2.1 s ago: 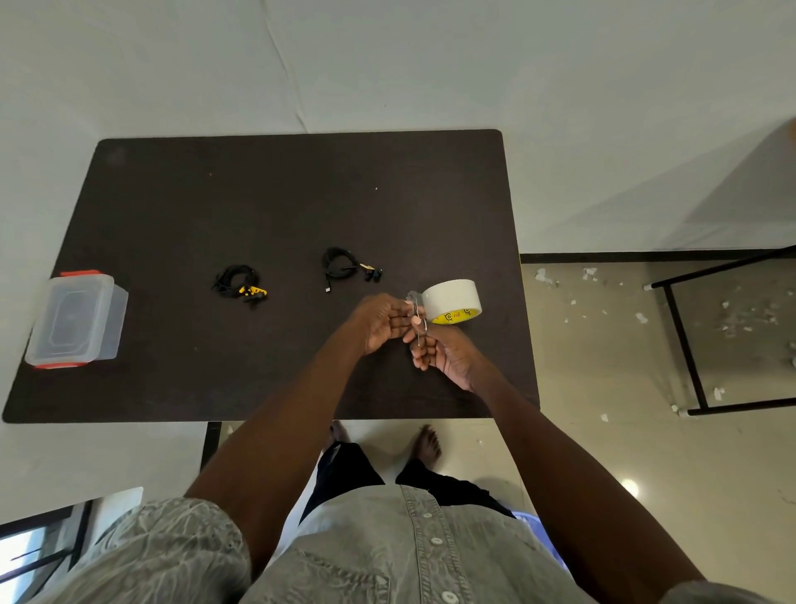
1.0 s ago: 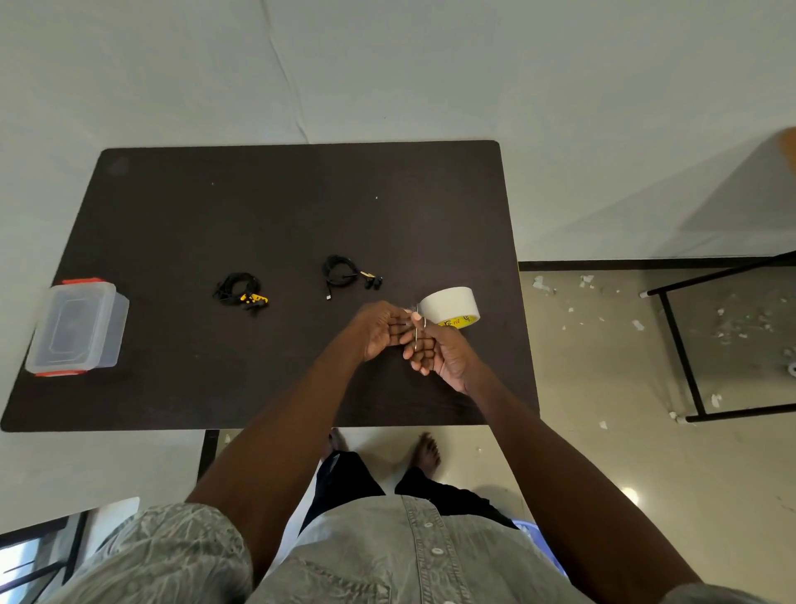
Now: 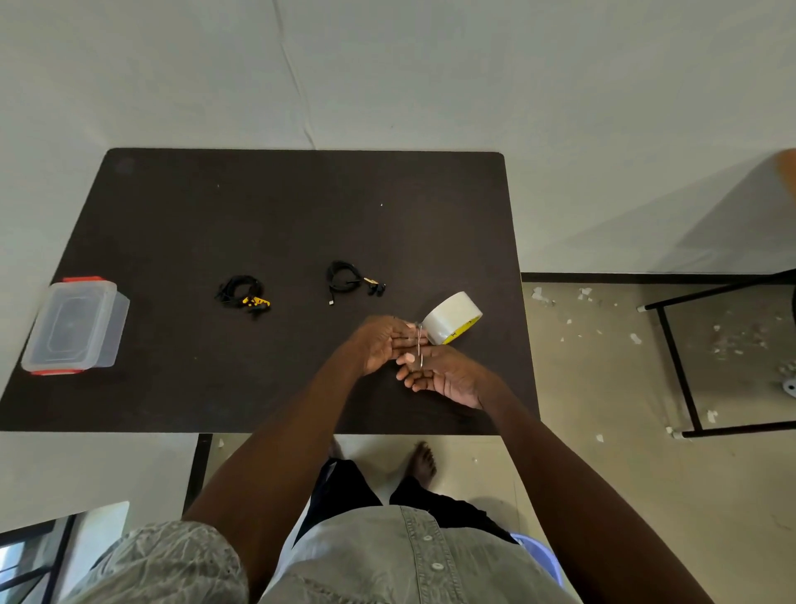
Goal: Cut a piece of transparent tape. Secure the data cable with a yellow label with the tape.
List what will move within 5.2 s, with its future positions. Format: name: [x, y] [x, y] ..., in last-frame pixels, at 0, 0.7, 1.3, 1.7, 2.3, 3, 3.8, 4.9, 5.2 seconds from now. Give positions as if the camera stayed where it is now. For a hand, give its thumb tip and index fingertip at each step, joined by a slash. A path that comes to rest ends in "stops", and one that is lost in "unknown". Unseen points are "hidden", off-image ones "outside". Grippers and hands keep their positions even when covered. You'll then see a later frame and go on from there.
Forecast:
small silver scissors: [420, 349] [426, 368] [426, 378] stops
piece of transparent tape: hidden [409, 318] [403, 312] [403, 309] [404, 303] [399, 307] [397, 296] [260, 270] [241, 287]
left hand: [414, 335]/[418, 331] [413, 330]/[413, 324] [410, 321]/[410, 317] [406, 320]/[406, 316] [402, 311]/[405, 308] [397, 312]/[397, 314] [364, 311]/[374, 317] [190, 267]/[195, 261] [211, 275]/[212, 269]
right hand: [403, 357]/[396, 364] [425, 390]/[435, 371] [470, 341]/[476, 312] [480, 313]/[482, 294] [478, 315]/[481, 329] [402, 301]/[405, 304] [405, 293]/[407, 299] [273, 281]/[268, 281] [255, 292]/[250, 294]

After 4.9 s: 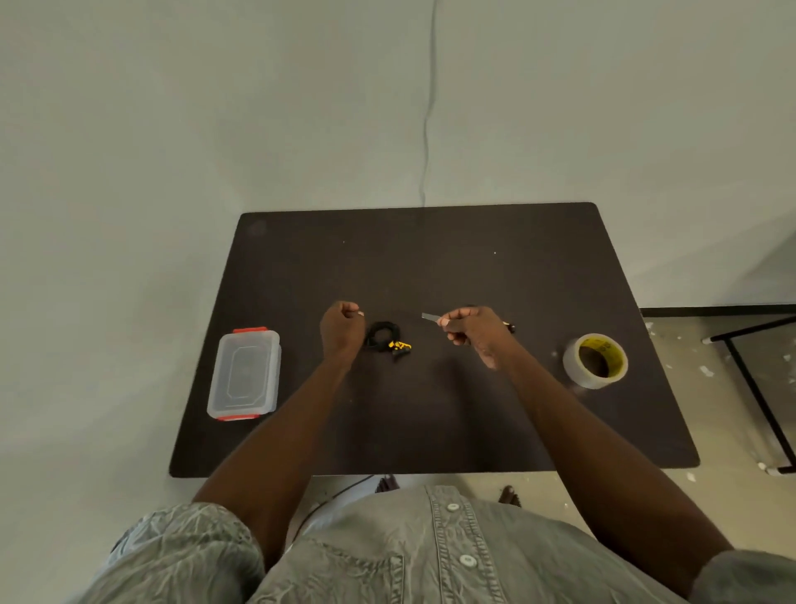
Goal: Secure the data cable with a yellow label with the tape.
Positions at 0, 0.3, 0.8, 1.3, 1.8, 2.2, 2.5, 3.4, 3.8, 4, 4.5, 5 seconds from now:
piece of transparent tape: [432, 318] [408, 333] [407, 327] [402, 316] [396, 298] [396, 290] [399, 289] hidden hidden hidden hidden hidden
coiled black cable with large yellow label: [387, 338] [387, 338] [387, 341] [384, 318] [389, 306] [391, 297] [394, 295] [397, 292] [398, 291] [396, 291] [398, 284] [399, 273]
left hand: [357, 316]/[359, 311] [364, 323]/[359, 318] [376, 332]/[376, 329] [379, 317]/[376, 310] [387, 297]/[388, 297] [390, 286]/[388, 285] [395, 281]/[390, 281] [400, 278]/[397, 275] [400, 277]/[398, 275] [398, 276]/[396, 273] [397, 269]/[392, 267] [397, 260]/[391, 258]
right hand: [443, 327]/[441, 327] [421, 337]/[417, 340] [426, 330]/[416, 335] [416, 318]/[415, 322] [410, 299]/[412, 301] [408, 293]/[411, 295] [413, 294]/[415, 293] [413, 282]/[418, 284] [415, 282]/[421, 283] [414, 281]/[420, 281] [418, 288]/[417, 273] [416, 274]/[418, 257]

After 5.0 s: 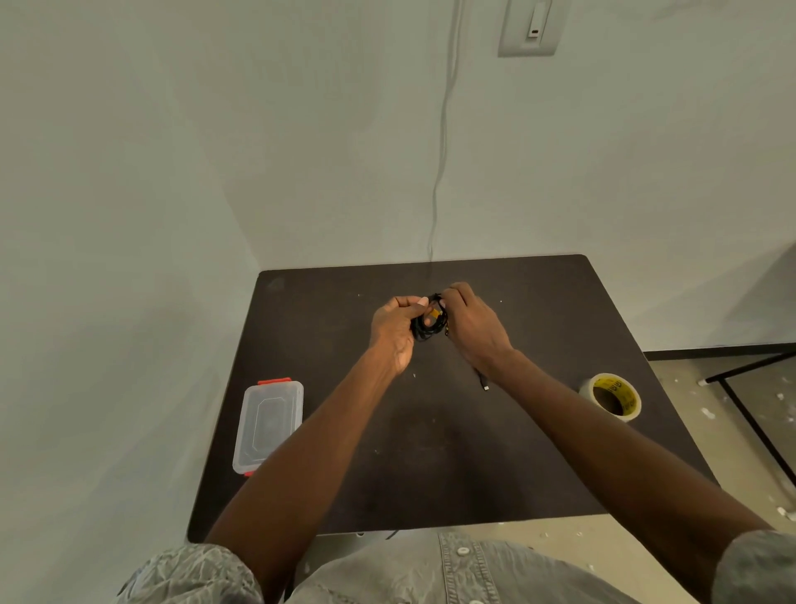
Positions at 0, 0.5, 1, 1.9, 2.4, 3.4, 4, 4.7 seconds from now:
coiled black cable with large yellow label: [430, 318] [436, 311] [439, 308] [441, 301] [442, 298] [452, 303] [455, 312] [445, 311]
left hand: [428, 305]/[423, 304] [435, 301]/[425, 300] [432, 297]/[425, 296] [446, 297]/[432, 273] [447, 291]/[434, 265] [459, 295]/[461, 262] [461, 301]/[465, 280] [454, 299]/[453, 284]
right hand: [444, 319]/[445, 303] [450, 306]/[450, 293] [453, 304]/[449, 290] [459, 306]/[451, 285] [460, 291]/[453, 281] [474, 282]/[468, 281] [480, 293]/[473, 298] [460, 297]/[454, 297]

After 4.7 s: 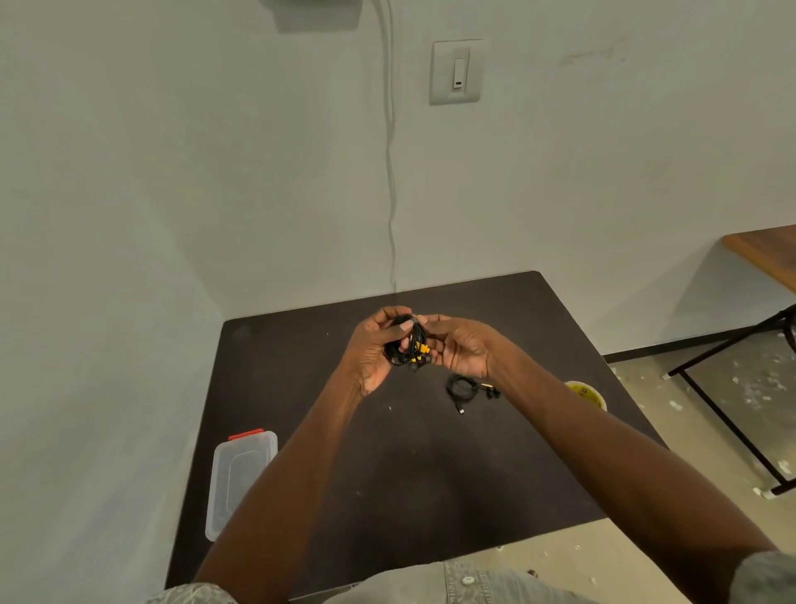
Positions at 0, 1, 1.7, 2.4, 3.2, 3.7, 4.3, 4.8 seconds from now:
piece of transparent tape: [414, 319] [399, 309] [399, 313] [401, 311] [404, 319] [401, 317] stops
coiled black cable with large yellow label: [407, 342] [403, 339] [396, 340] [397, 338] [394, 345] [391, 346] [390, 346] [384, 344]
left hand: [413, 329]/[411, 315] [400, 322]/[395, 310] [396, 322]/[398, 314] [399, 323]/[399, 312] [401, 329]/[397, 316] [401, 333]/[400, 318] [395, 331]/[398, 320] [387, 323]/[390, 318]
right hand: [419, 327]/[413, 327] [427, 316]/[422, 314] [410, 318]/[404, 323] [414, 308]/[406, 311] [413, 315]/[409, 323] [405, 312]/[407, 319] [403, 314]/[401, 320] [396, 325]/[392, 320]

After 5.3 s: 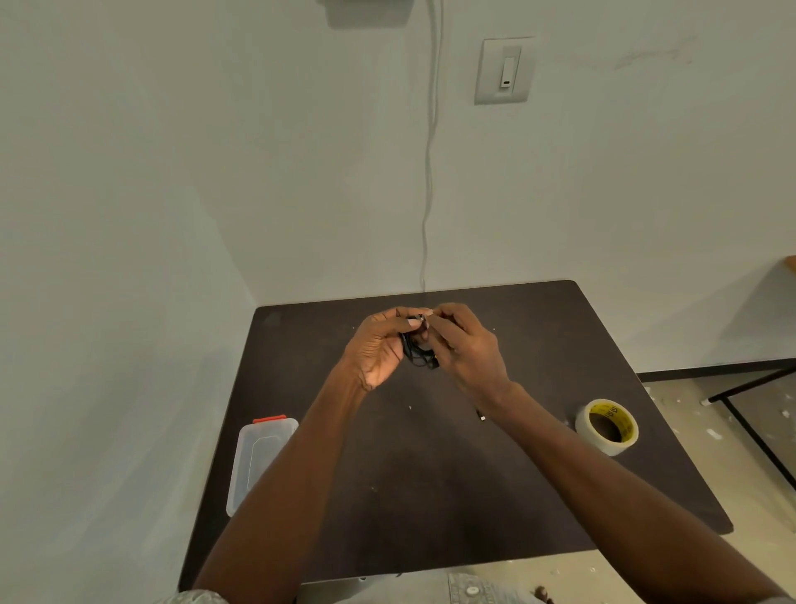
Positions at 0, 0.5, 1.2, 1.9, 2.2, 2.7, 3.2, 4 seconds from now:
piece of transparent tape: [430, 312] [432, 308] [434, 317] [433, 333] [432, 340] [431, 337] [432, 326] hidden
coiled black cable with large yellow label: [419, 345] [432, 336] [433, 345] [435, 366] [435, 369] [436, 363] [437, 353] [430, 353]
left hand: [419, 326]/[428, 315] [425, 319]/[425, 304] [427, 323]/[431, 320] [423, 349]/[436, 337] [422, 355]/[438, 337] [425, 337]/[432, 328] [430, 339]/[432, 332] [423, 333]/[432, 327]
right hand: [431, 327]/[429, 321] [438, 319]/[434, 309] [446, 329]/[435, 321] [441, 348]/[445, 334] [442, 353]/[440, 339] [446, 350]/[442, 335] [451, 344]/[447, 327] [440, 347]/[453, 340]

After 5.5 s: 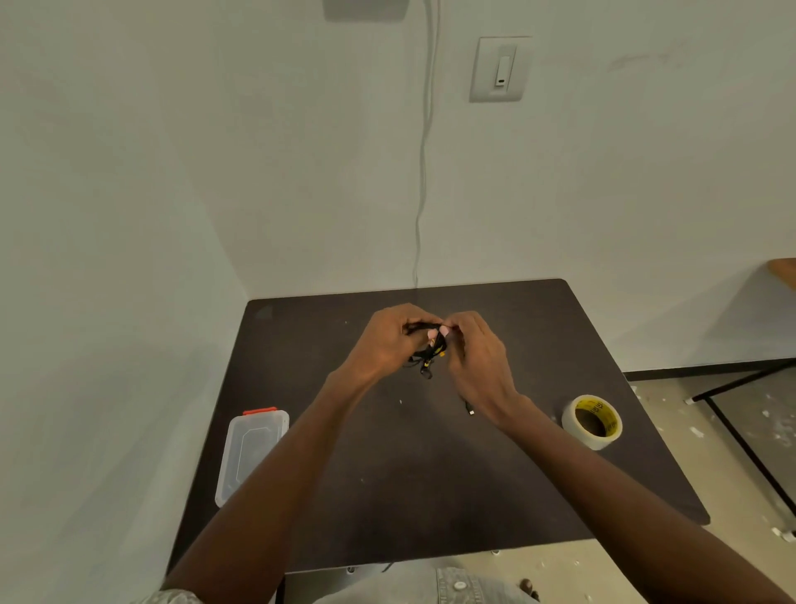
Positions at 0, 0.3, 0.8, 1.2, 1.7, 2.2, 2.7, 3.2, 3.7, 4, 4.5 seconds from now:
piece of transparent tape: hidden hidden hidden hidden hidden [448, 320] [454, 323] [432, 312] [424, 313] [422, 321] hidden
left hand: [437, 333]/[443, 325] [434, 322]/[440, 315] [438, 326]/[439, 314] [447, 322]/[440, 311] [445, 315]/[436, 290] [442, 322]/[432, 297] [448, 328]/[457, 315] [422, 320]/[426, 314] [419, 323]/[415, 304] [418, 328]/[417, 315] [415, 332]/[421, 327]
right hand: [451, 330]/[447, 331] [452, 325]/[447, 326] [460, 327]/[451, 325] [468, 320]/[460, 316] [466, 317]/[460, 315] [453, 321]/[453, 323] [454, 331]/[459, 325] [443, 319]/[438, 316] [426, 319]/[422, 315] [413, 328]/[423, 329] [436, 335]/[433, 335]

